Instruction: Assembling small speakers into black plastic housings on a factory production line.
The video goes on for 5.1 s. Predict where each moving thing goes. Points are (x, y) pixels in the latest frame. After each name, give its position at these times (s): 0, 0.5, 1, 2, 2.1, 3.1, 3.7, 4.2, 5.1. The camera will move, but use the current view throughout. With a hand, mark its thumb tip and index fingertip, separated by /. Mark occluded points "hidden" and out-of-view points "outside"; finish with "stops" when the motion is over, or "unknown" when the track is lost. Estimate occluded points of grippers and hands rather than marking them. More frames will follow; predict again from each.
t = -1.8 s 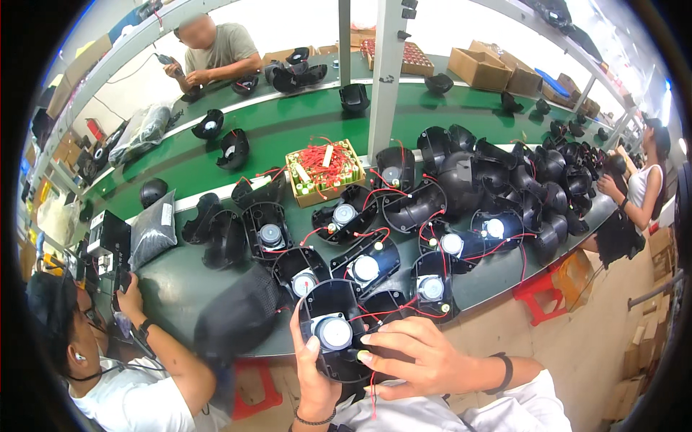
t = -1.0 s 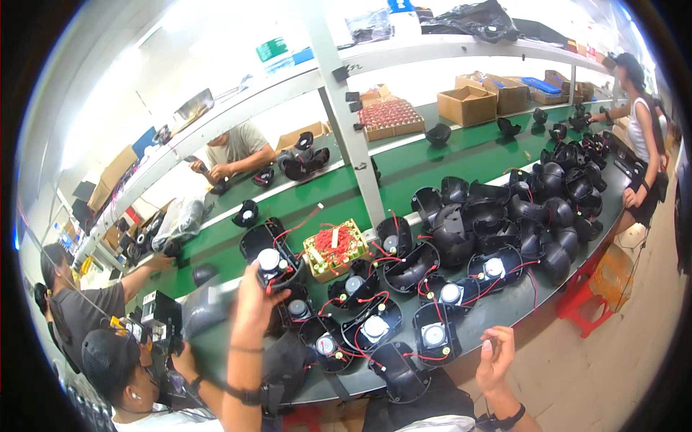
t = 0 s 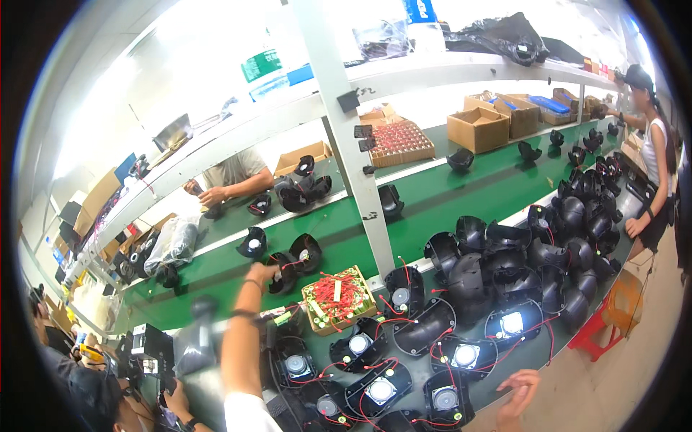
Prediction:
black speaker housing with red wires: (281, 273) (252, 263) (238, 376) (290, 425) (294, 426) (324, 423) (286, 420) (264, 263) (316, 229)
black housing with silver speaker: (252, 243) (252, 243) (252, 243) (252, 243) (252, 243) (252, 243) (252, 243) (252, 243) (324, 216)
green battery with red lead: hidden hidden (328, 274) (338, 431) outside outside (349, 406) (285, 276) hidden
left hand: (279, 266)/(267, 268) (251, 259)/(240, 263) (253, 356)/(256, 338) (316, 412)/(314, 390) (318, 412)/(316, 389) (333, 412)/(336, 391) (310, 385)/(306, 358) (267, 269)/(272, 271) (315, 246)/(316, 229)
right hand: (527, 387)/(518, 378) (436, 344)/(438, 340) (342, 289)/(342, 286) outside/(347, 428) outside/(348, 431) outside outside (516, 406)/(522, 393) (495, 404)/(500, 392)

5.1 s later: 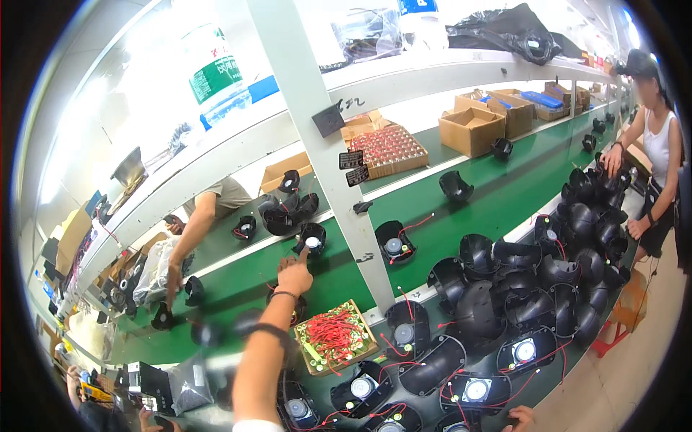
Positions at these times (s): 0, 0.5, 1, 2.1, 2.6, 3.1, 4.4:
black housing with silver speaker: (310, 240) (324, 239) (330, 236) (268, 254) (230, 228) hidden hidden
black speaker housing with red wires: (205, 333) (205, 333) (205, 333) (205, 333) (205, 333) (205, 333) outside
black speaker housing with red wires: (162, 316) (162, 316) (162, 316) (162, 316) (162, 316) (190, 313) (222, 293)
left hand: (303, 272)/(303, 253) (316, 279)/(316, 259) (321, 270)/(321, 249) (258, 257)/(251, 256) (267, 251)/(264, 240) (221, 307)/(217, 305) outside
right hand: (507, 427)/(512, 413) (504, 427)/(511, 413) (502, 427)/(511, 413) (503, 430)/(510, 416) (503, 430)/(509, 418) (502, 423)/(508, 414) (310, 339)/(311, 324)

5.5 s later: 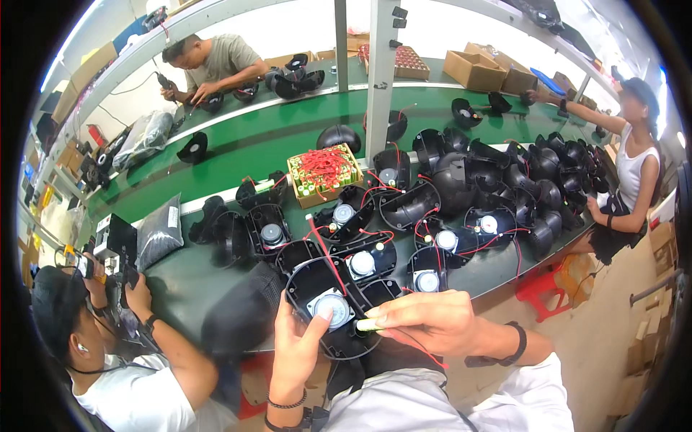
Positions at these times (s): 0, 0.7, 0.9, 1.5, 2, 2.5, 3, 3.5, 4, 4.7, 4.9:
black speaker housing with red wires: (330, 308) (337, 304) (327, 280) (256, 160) (330, 128) stops
black speaker housing with red wires: (192, 148) (192, 148) (192, 148) (192, 148) (192, 148) (192, 148) (192, 148) (192, 148) (192, 148) (256, 123) (267, 124)
empty black plastic housing: (382, 295) (382, 295) (382, 295) (382, 295) (382, 295) (382, 295) (376, 317) (372, 303) stops
green battery with red lead: (369, 324) (369, 326) (357, 301) (268, 161) hidden hidden hidden hidden hidden hidden hidden
left hand: (328, 312)/(312, 282) (338, 303)/(323, 271) (322, 275)/(309, 245) (255, 153)/(253, 163) (223, 142)/(225, 148) (240, 292)/(252, 304) (364, 331)/(340, 311) (356, 322)/(340, 299) (315, 317)/(298, 302) (253, 163)/(253, 154) (257, 167)/(258, 157)
right hand: (385, 332)/(378, 316) (382, 352)/(375, 326) (388, 348)/(374, 310) (477, 308)/(489, 288) (483, 299)/(484, 294) (442, 329)/(459, 315) (439, 333)/(451, 317) (432, 316)/(432, 293) (432, 327)/(436, 304) (414, 332)/(434, 303) (412, 332)/(436, 304)

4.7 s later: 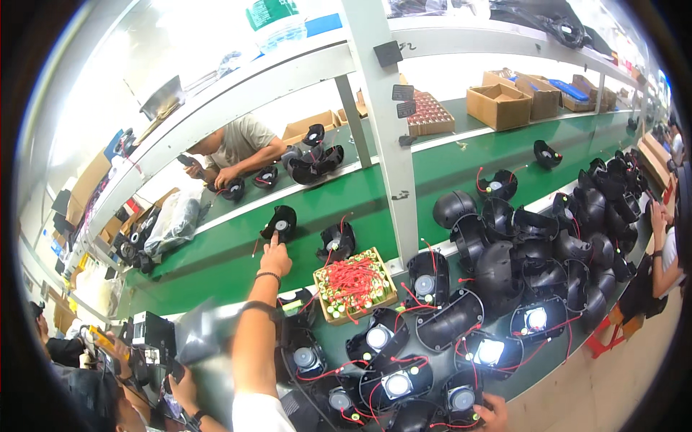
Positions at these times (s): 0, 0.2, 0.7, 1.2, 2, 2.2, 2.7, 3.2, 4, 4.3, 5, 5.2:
black speaker housing with red wires: (337, 242) (337, 242) (337, 242) (337, 242) (337, 242) (337, 242) (337, 242) (337, 242) (337, 242) (337, 242) (414, 221) (431, 228)
black speaker housing with red wires: (279, 224) (291, 224) (297, 222) (302, 221) (262, 268) (297, 397) outside outside outside (341, 431) (331, 423) (337, 431)
green battery with red lead: hidden hidden hidden hidden hidden hidden hidden hidden (381, 297) (371, 275) (360, 210) (361, 207)
left hand: (284, 259)/(284, 248) (290, 263)/(289, 251) (291, 266)/(291, 246) (296, 258)/(300, 248) (236, 318)/(218, 291) (269, 426)/(254, 416) outside (155, 380)/(152, 374) (166, 368)/(172, 358) (166, 367)/(172, 356) (178, 367)/(179, 366) (220, 383)/(230, 376)
right hand: (455, 427)/(476, 405) (454, 427)/(477, 406) (455, 425)/(476, 404) (457, 424)/(476, 404) (466, 427)/(473, 405) outside/(492, 413) outside (381, 303)/(372, 302) (392, 301)/(396, 299) (379, 287)/(383, 270) (353, 222)/(372, 208) (359, 221)/(375, 206)

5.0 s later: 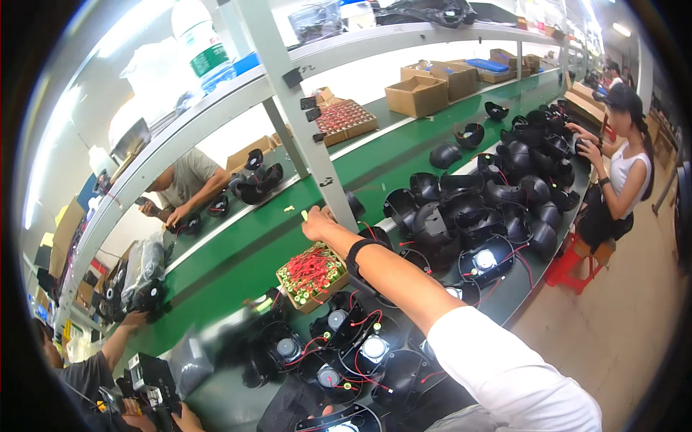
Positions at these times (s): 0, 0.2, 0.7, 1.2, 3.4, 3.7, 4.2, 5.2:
black speaker housing with red wires: (348, 207) (440, 181) stops
black speaker housing with red wires: (342, 423) (346, 423) (329, 430) (353, 424) (378, 408) (382, 410) (391, 419) outside
green battery with red lead: (305, 215) (306, 213) (238, 253) outside (411, 413) (413, 419) (424, 431) outside
left hand: (183, 406)/(183, 404) (223, 404)/(230, 395) outside/(316, 406) (337, 428)/(333, 408) (365, 410)/(366, 397) (370, 408)/(372, 394) (380, 415)/(384, 397) outside/(433, 423)
right hand: (302, 226)/(316, 211) (307, 225)/(318, 209) (255, 248)/(258, 238) (399, 430)/(372, 428) (420, 416)/(416, 409) (431, 422)/(416, 417) outside/(431, 428) outside

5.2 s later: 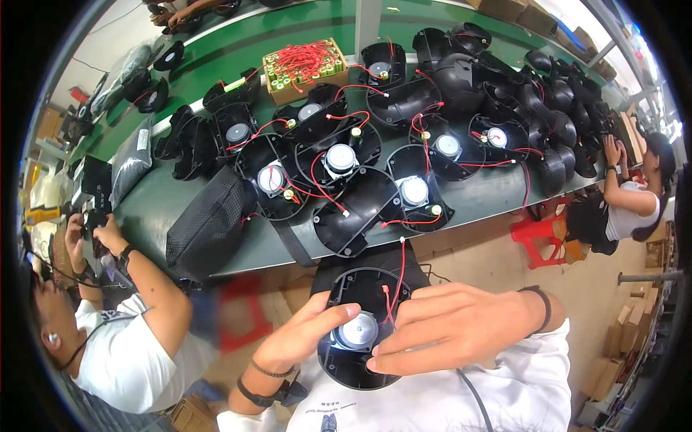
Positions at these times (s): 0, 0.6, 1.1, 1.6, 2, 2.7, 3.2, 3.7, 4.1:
black speaker housing with red wires: (361, 326) (380, 353) (370, 348) (300, 327) (262, 277) (255, 250) (251, 244) stops
green battery with red lead: (374, 360) (384, 383) (348, 370) (314, 354) (284, 300) (274, 275) (274, 261) stops
left hand: (354, 305)/(371, 295) (383, 335)/(391, 336) (372, 331)/(381, 328) (293, 328)/(290, 294) (257, 283)/(246, 261) (244, 253)/(236, 245) (239, 253)/(216, 249) (230, 271)/(192, 266) (187, 82)/(185, 87)
right hand: (414, 363)/(393, 360) (408, 386)/(409, 379) (399, 389)/(379, 372) (412, 281)/(429, 261) (349, 278)/(346, 244) (348, 254)/(342, 226) (354, 263)/(353, 230) (355, 265)/(358, 230) (363, 295)/(362, 273)

